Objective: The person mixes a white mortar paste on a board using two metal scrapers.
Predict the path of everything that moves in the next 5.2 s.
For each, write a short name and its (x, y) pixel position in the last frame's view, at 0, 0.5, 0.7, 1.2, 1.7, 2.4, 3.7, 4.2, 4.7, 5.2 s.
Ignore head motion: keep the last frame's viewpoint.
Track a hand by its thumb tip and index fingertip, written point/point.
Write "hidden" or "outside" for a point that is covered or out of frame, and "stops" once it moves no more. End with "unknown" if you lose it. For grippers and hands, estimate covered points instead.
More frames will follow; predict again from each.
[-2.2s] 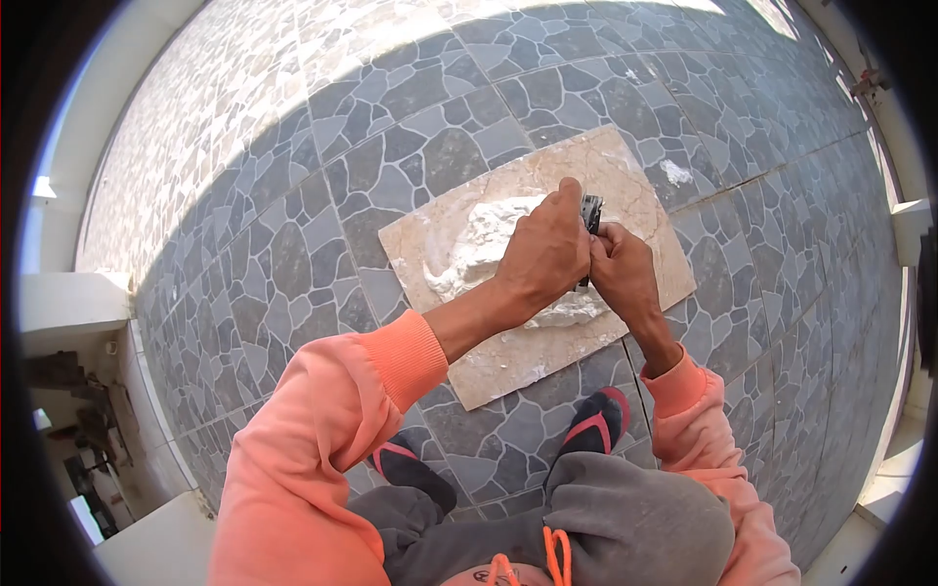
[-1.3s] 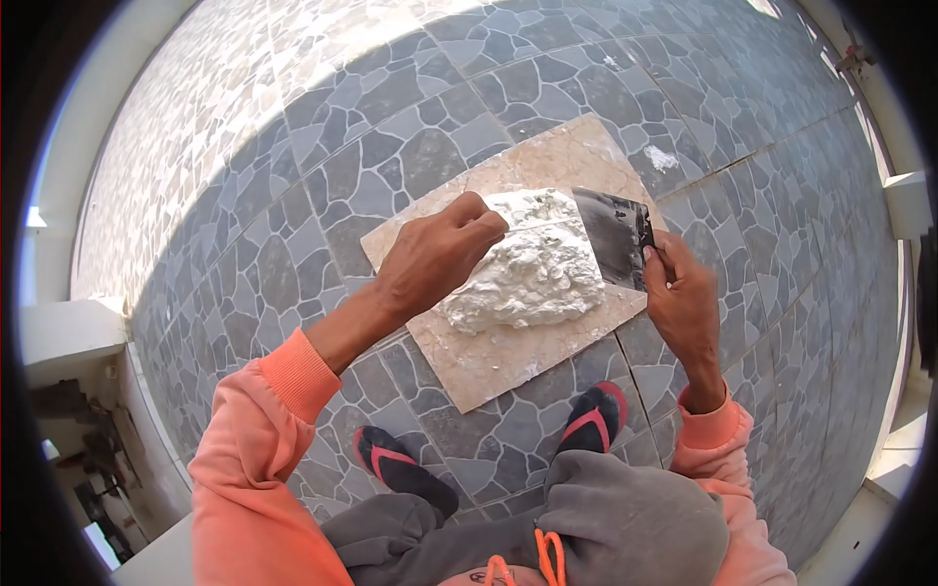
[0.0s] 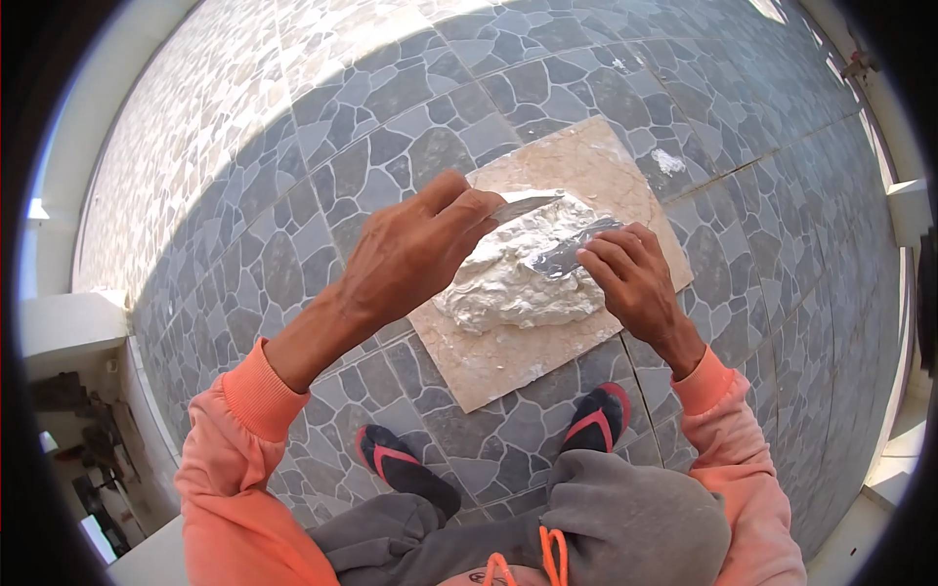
large silver metal scraper: (516, 209) (538, 256) (483, 245) (513, 233) (565, 212) (539, 273) (518, 248) (492, 223) (567, 231) (543, 222)
black-handled metal scraper: (575, 249) (546, 266) (562, 250) (573, 254) (560, 273) (558, 263) (573, 256) (583, 262) (565, 275) (593, 241)
left hand: (481, 234)/(490, 209) (538, 256)/(539, 241) (497, 221)/(501, 205) (524, 205)/(515, 185) (562, 226)/(554, 205) (544, 215)/(539, 195) (475, 264)/(503, 255) (481, 215)/(475, 190) (559, 242)/(549, 221) (582, 248)/(572, 229)
right hand: (600, 272)/(586, 253) (585, 278)/(565, 260) (615, 265)/(599, 249) (600, 258)/(599, 259) (559, 257)/(558, 264) (563, 266)/(558, 259) (611, 271)/(597, 254) (610, 259)/(610, 262) (569, 264)/(561, 265) (582, 268)/(579, 276)

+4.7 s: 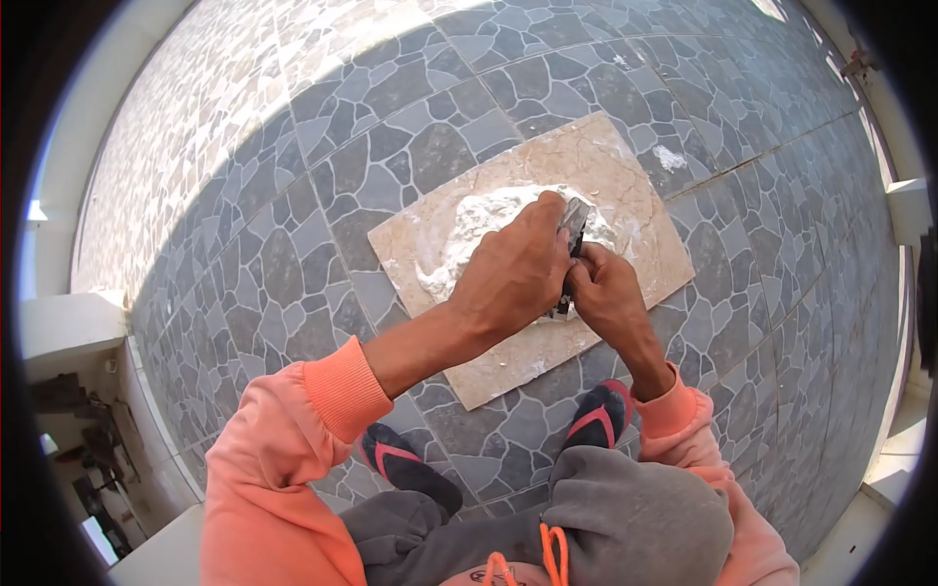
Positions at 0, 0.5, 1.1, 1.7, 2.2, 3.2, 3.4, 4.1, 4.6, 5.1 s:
large silver metal scraper: (572, 227) (548, 218) (522, 208) (603, 238) (603, 242) (599, 261) (599, 258) (570, 232) (552, 219) (493, 245)
black-handled metal scraper: (569, 271) (597, 237) (583, 241) (596, 206) (600, 206) (612, 196) (614, 195) (608, 205) (606, 220) (592, 262)
left hand: (564, 238)/(554, 217) (587, 244)/(577, 224) (519, 222)/(508, 201) (580, 279)/(582, 260) (583, 283)/(586, 269) (570, 305)/(583, 284) (570, 302)/(582, 282) (548, 275)/(556, 262) (531, 259)/(538, 245) (469, 273)/(485, 273)
right hand: (572, 260)/(565, 261) (585, 264)/(583, 272) (614, 255)/(608, 262) (616, 235)/(608, 249) (622, 232)/(615, 247) (629, 227)/(626, 248) (632, 224)/(630, 249) (624, 231)/(620, 246) (621, 246)/(614, 250) (656, 278)/(635, 258)

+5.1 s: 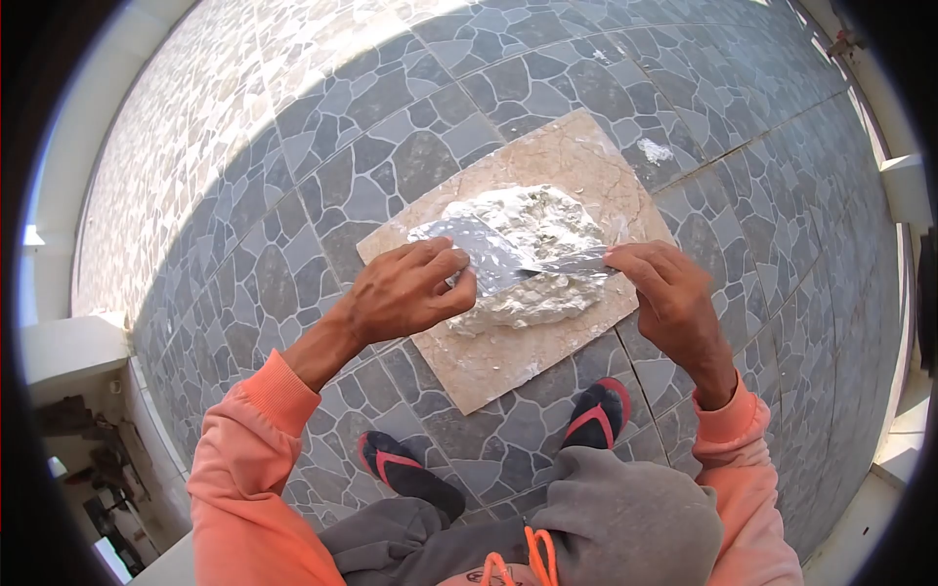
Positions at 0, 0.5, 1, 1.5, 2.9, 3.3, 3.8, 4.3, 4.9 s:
large silver metal scraper: (472, 252) (497, 211) (497, 247) (432, 233) (381, 276) (394, 279) (410, 279) (429, 264) (350, 355)
black-handled metal scraper: (572, 264) (543, 240) (540, 237) (606, 261) (650, 279) (653, 296) (655, 299) (626, 199) (550, 220)
left hand: (450, 281)/(464, 281) (452, 240)/(451, 226) (472, 256)/(482, 239) (427, 195)/(424, 170) (374, 232)/(373, 241) (389, 237)/(383, 242) (412, 236)/(406, 247) (428, 220)/(425, 231) (324, 314)/(330, 320)
right hand: (639, 276)/(615, 257) (603, 249)/(580, 235) (595, 247)/(572, 232) (646, 272)/(635, 256) (678, 299)/(669, 281) (674, 304)/(667, 296) (664, 314)/(662, 303) (640, 209)/(621, 193) (573, 208)/(553, 204)

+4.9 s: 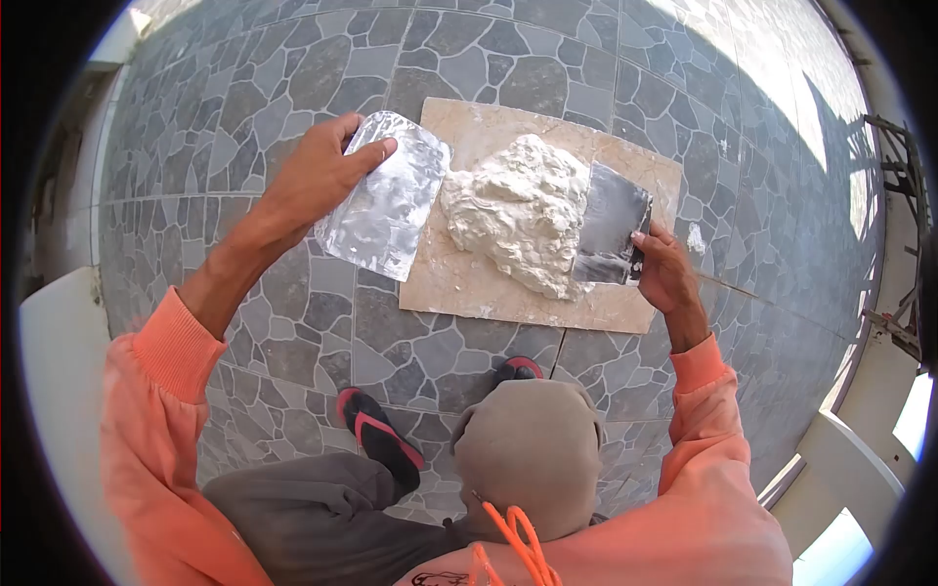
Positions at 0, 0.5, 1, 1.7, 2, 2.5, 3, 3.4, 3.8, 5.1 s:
large silver metal scraper: (384, 196) (476, 212) (317, 250) (464, 209) (535, 131) (530, 153) (431, 220) (474, 231) (489, 244) (513, 257)
black-handled metal scraper: (613, 226) (621, 251) (587, 230) (639, 287) (654, 260) (739, 182) (648, 280) (641, 286) (640, 289) (642, 281)
left hand: (397, 142)/(386, 149) (496, 175)/(472, 132) (294, 228)/(280, 204) (480, 170)/(445, 158) (542, 102)/(492, 64) (553, 121)/(515, 108) (438, 189)/(420, 183) (486, 199)/(462, 195) (504, 206)/(476, 209) (530, 227)/(509, 218)
right hand: (638, 235)/(623, 217) (658, 243)/(640, 249) (616, 223)/(605, 220) (652, 308)/(644, 285) (673, 273)/(669, 256) (757, 211)/(748, 188) (653, 296)/(646, 274) (642, 299)/(638, 277) stops

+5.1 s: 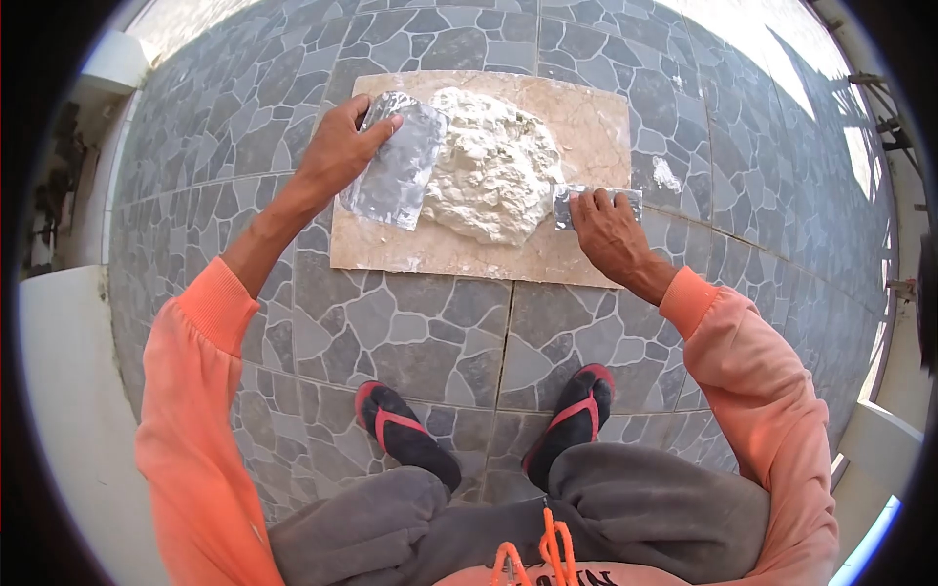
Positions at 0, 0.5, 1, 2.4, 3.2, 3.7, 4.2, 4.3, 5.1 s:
large silver metal scraper: (394, 161) (400, 163) (402, 164) (403, 163) (396, 238) (383, 264) (408, 248) (398, 248) (410, 245)
black-handled metal scraper: (589, 205) (589, 200) (592, 204) (592, 232) (595, 218) (595, 219) (591, 235) (590, 231) (579, 243)
left hand: (398, 121)/(388, 125) (404, 122)/(386, 133) (408, 123)/(391, 136) (407, 117)/(395, 126) (400, 190)/(396, 190) (376, 211)/(375, 210) (401, 193)/(403, 192) (395, 199)/(396, 200) (405, 194)/(406, 193)
right hand: (590, 223)/(586, 206) (592, 221)/(584, 201) (596, 220)/(587, 192) (594, 252)/(583, 222) (601, 236)/(591, 208) (596, 236)/(590, 216) (589, 254)/(578, 227) (591, 252)/(580, 224) (579, 265)/(559, 243)

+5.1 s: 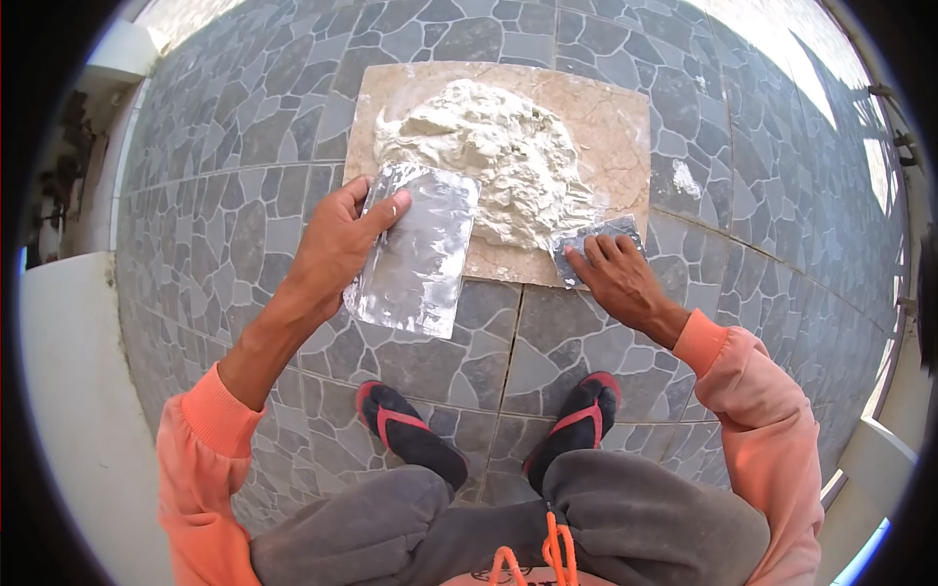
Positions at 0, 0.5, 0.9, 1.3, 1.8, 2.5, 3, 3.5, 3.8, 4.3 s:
black-handled metal scraper: (594, 249) (586, 244) (590, 240) (595, 230) (589, 227) (591, 224) (584, 218) (586, 222) (586, 228) (577, 220)
right hand: (592, 272)/(572, 248) (584, 268)/(565, 244) (589, 264)/(568, 240) (594, 255)/(574, 230) (586, 247)/(570, 225) (585, 244)/(576, 223) (574, 240)/(565, 214) (574, 245)/(573, 232) (576, 248)/(575, 236) (569, 243)/(568, 230)

